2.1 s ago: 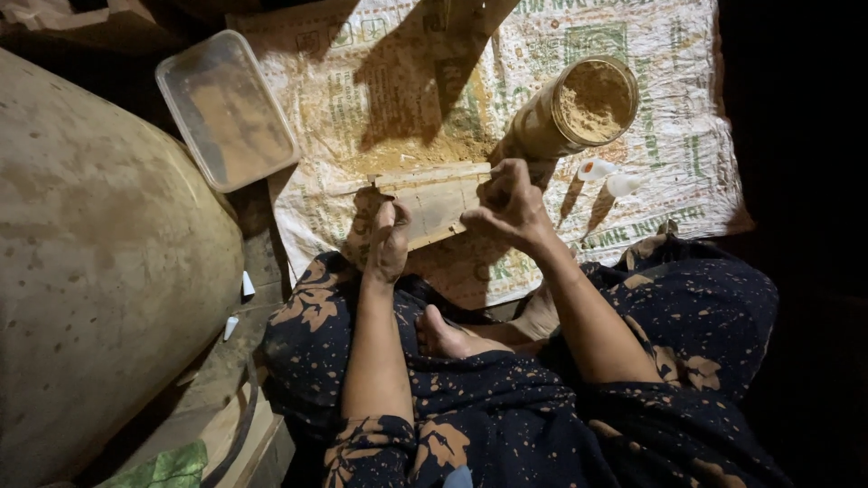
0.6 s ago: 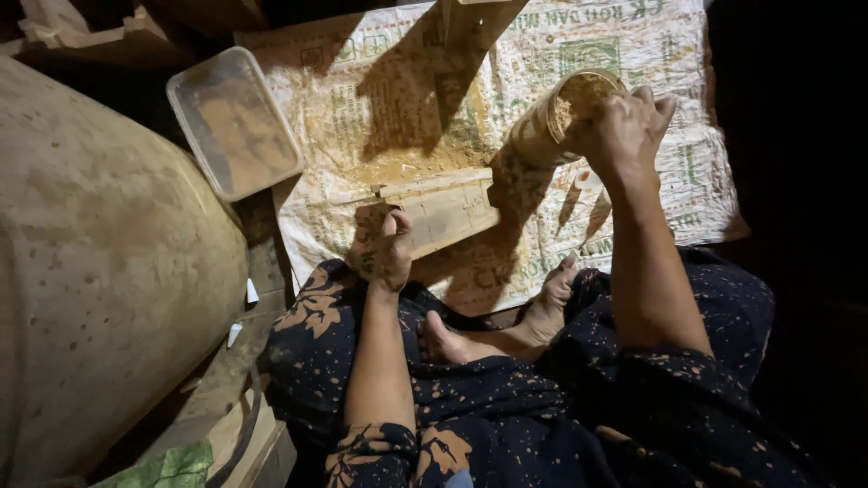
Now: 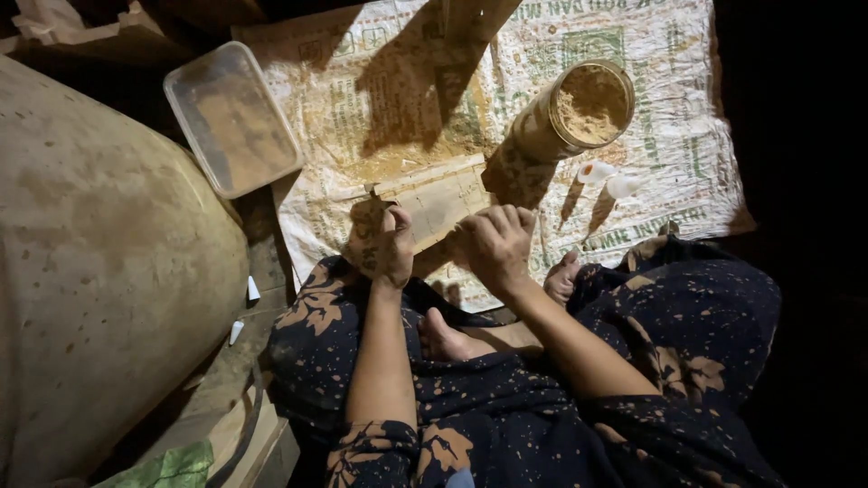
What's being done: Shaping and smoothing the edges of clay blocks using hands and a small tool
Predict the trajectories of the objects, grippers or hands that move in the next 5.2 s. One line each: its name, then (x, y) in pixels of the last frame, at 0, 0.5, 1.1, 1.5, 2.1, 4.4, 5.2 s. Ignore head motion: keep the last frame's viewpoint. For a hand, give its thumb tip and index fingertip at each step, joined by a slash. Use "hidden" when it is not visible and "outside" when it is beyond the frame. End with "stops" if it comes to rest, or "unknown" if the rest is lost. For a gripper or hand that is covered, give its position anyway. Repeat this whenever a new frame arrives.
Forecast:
left hand: (413, 221)/(412, 203) (407, 207)/(406, 194) (408, 215)/(406, 199) (402, 197)/(404, 183) (402, 201)/(403, 192) (388, 211)/(403, 218) (380, 214)/(399, 221)
right hand: (463, 222)/(465, 226) (451, 245)/(438, 226) (461, 243)/(448, 217) (458, 248)/(439, 223) (480, 216)/(472, 212) (435, 255)/(412, 235) (578, 111)/(585, 126)

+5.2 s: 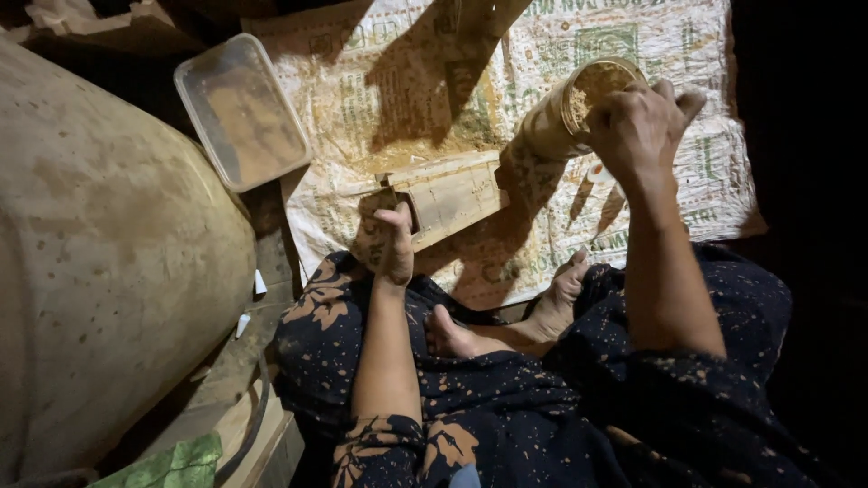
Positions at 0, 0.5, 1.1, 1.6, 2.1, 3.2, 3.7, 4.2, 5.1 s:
left hand: (388, 209)/(407, 216) (388, 211)/(369, 204) (401, 211)/(418, 212) (381, 207)/(394, 217) (385, 210)/(409, 204) (402, 216)/(401, 202) (388, 218)/(415, 219) (384, 210)/(416, 207) (388, 209)/(394, 235)
right hand: (590, 105)/(597, 121) (431, 236)/(434, 238) (438, 246)/(421, 240) (451, 235)/(427, 232) (459, 238)/(437, 234) (589, 125)/(592, 134) (451, 230)/(458, 233) (437, 247)/(430, 242) (428, 258)/(411, 244)

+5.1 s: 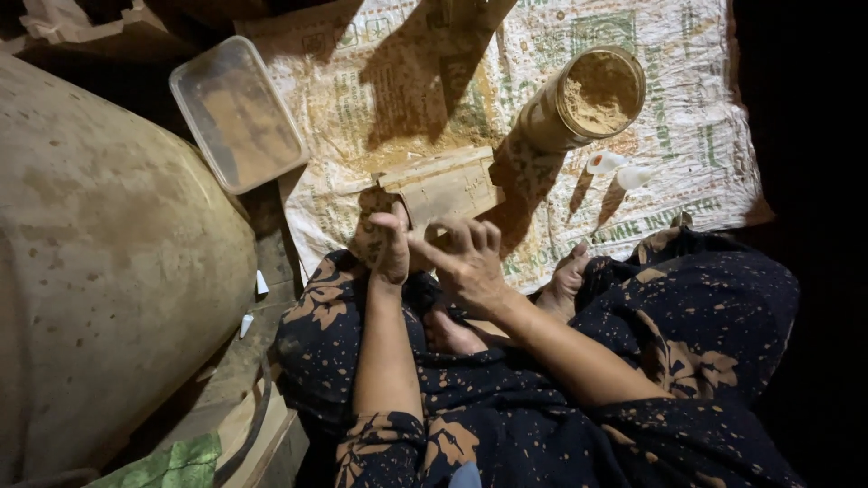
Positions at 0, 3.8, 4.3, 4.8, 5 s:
hollow tan block: (441, 191) (451, 195) (422, 209) (430, 202) (434, 205)
left hand: (385, 207)/(392, 232) (372, 201)/(376, 189) (369, 227)/(376, 208) (357, 225)/(358, 199) (364, 230)/(361, 189)
right hand: (425, 257)/(408, 243) (496, 214)/(513, 182) (517, 183)/(512, 163) (561, 114)/(575, 112) (573, 121)/(576, 121)

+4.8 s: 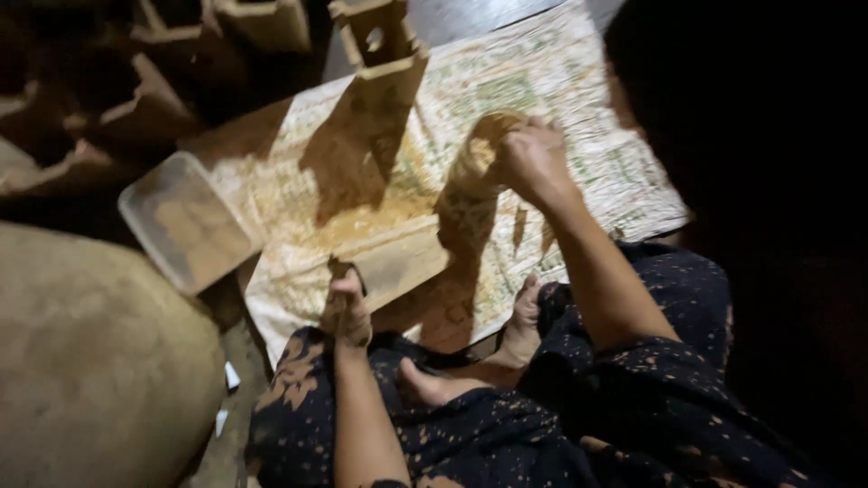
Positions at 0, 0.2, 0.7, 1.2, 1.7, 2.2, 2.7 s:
left hand: (328, 298)/(326, 273) (336, 302)/(328, 264) (349, 279)/(335, 268) (370, 279)/(359, 270) (356, 278)/(339, 267) (362, 278)/(344, 274) (372, 275)/(357, 268)
right hand: (492, 166)/(503, 162) (500, 171)/(503, 170) (439, 270)/(443, 256) (435, 273)/(447, 243) (443, 272)/(440, 240) (427, 300)/(415, 277) (421, 273)/(413, 231)

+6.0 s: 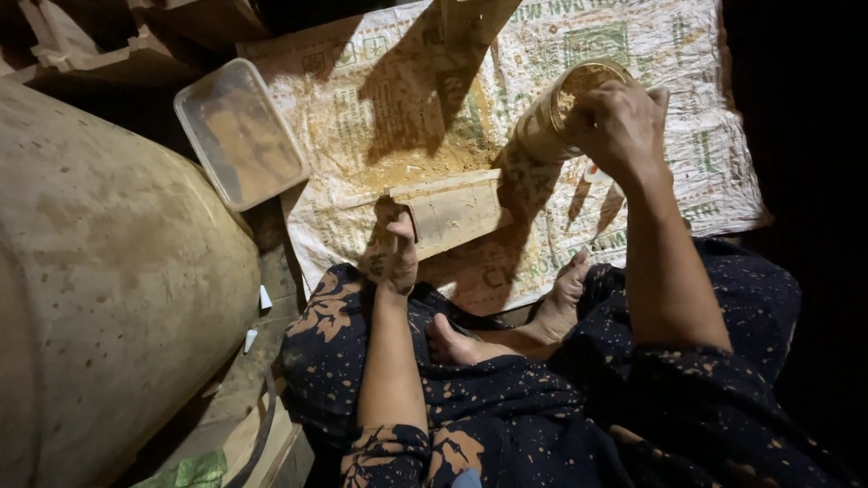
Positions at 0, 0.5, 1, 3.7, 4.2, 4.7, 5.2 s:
hollow tan block: (449, 213) (451, 210) (449, 207) (436, 201) (435, 201) (444, 193) (444, 192)
small white glue bottle: (634, 181) (634, 181) (634, 181) (632, 195) (519, 226) (455, 252) (449, 255)
left hand: (393, 224)/(389, 207) (402, 228)/(394, 205) (398, 218)/(387, 211) (376, 221)/(399, 227) (364, 229)/(363, 223) (396, 214)/(409, 218) (403, 209)/(406, 190)
right hand: (578, 116)/(582, 131) (502, 228)/(498, 220) (486, 206)/(499, 203) (617, 181)/(629, 186) (509, 229)/(521, 211) (462, 255)/(459, 243) (458, 257)/(457, 249)

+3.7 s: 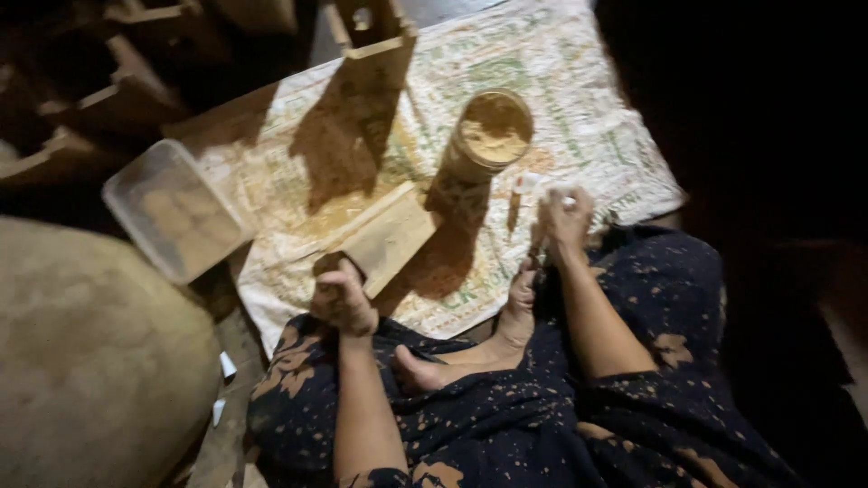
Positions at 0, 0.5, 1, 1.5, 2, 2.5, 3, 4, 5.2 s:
hollow tan block: (384, 241) (389, 240) (395, 231) (394, 230) (399, 230) (393, 230) (400, 228) (390, 231) (382, 239)
small white glue bottle: (567, 203) (465, 251) (409, 288) (405, 292) (403, 293) (400, 294) (401, 292) (412, 283) (428, 265)
left hand: (328, 271)/(352, 273) (324, 279)/(321, 273) (353, 259)/(366, 261) (356, 254)/(358, 235) (355, 259)/(367, 240) (366, 252)/(366, 231) (374, 257)/(370, 250) (350, 261)/(369, 243) (348, 265)/(342, 247)
right hand: (551, 193)/(564, 195) (456, 256)/(463, 237) (415, 288)/(409, 278) (412, 292)/(408, 284) (412, 290)/(405, 286) (407, 292)/(401, 287) (410, 289)/(405, 286) (413, 282)/(412, 275) (427, 267)/(431, 258)

